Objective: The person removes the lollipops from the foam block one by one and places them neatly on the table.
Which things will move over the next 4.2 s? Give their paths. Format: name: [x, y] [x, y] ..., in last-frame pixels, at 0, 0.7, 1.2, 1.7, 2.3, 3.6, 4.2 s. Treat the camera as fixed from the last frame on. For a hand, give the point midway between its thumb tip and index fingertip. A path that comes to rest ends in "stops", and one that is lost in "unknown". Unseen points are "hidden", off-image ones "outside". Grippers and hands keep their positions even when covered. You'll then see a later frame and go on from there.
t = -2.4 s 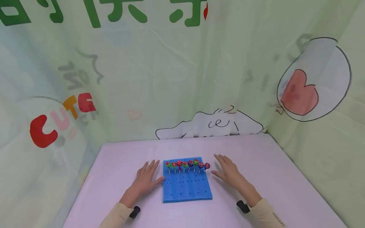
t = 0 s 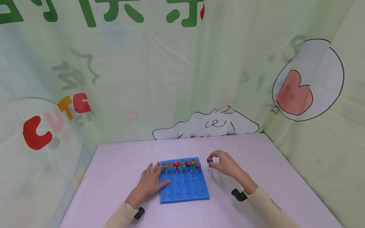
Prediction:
purple lollipop: [210, 160] [211, 167] stops
right hand: [217, 161] [219, 168] [220, 169] [219, 168] [216, 163] [206, 166] [207, 163]

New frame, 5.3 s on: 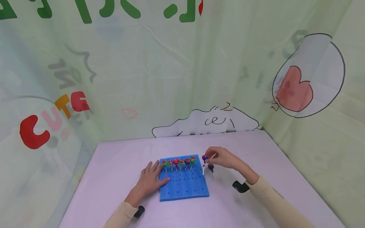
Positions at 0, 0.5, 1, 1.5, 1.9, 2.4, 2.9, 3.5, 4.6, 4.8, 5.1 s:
purple lollipop: [205, 158] [215, 161] [217, 165] stops
right hand: [214, 159] [223, 162] [226, 165] [225, 166] [225, 163] [220, 158] [204, 157] [201, 160] stops

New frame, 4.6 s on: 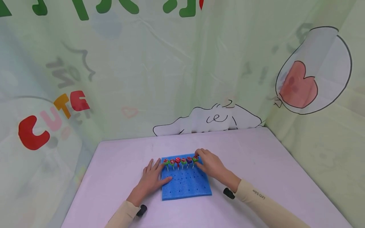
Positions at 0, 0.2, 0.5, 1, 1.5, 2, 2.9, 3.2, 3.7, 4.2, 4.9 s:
green lollipop: [196, 159] [196, 159] [195, 157] [198, 156] [198, 161] [204, 163] [223, 161] [225, 163] stops
right hand: [204, 160] [204, 160] [204, 158] [206, 157] [206, 160] [213, 162] [231, 160] [234, 162] [233, 163] [231, 162] [219, 157]

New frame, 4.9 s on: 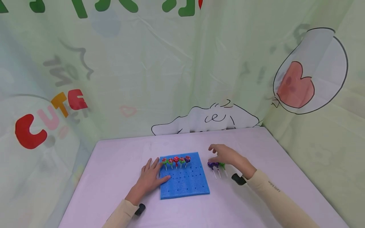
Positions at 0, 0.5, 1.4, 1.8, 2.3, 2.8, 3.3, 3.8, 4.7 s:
purple lollipop: [188, 159] [188, 159] [188, 159] [188, 159] [187, 158] [189, 155] [191, 157] [193, 161] [198, 167]
right hand: [217, 156] [204, 157] [195, 160] [195, 159] [195, 158] [197, 156] [199, 158] [201, 163] [205, 167]

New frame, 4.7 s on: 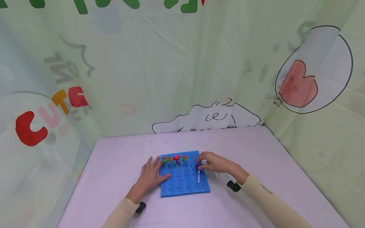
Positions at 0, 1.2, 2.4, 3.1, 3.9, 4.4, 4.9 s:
purple lollipop: [198, 166] [216, 161] [229, 160] stops
right hand: [206, 166] [224, 160] [237, 162] [236, 162] [235, 161] [229, 157] [217, 156]

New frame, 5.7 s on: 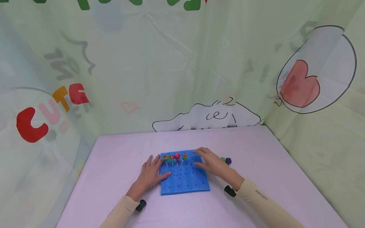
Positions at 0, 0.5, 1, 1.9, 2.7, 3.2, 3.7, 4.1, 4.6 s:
green lollipop: [185, 156] [185, 156] [184, 157] [186, 157] [187, 155] [187, 160] [190, 160] [194, 159] [200, 159]
right hand: [202, 158] [195, 158] [193, 157] [193, 157] [195, 155] [195, 161] [198, 161] [202, 160] [208, 158]

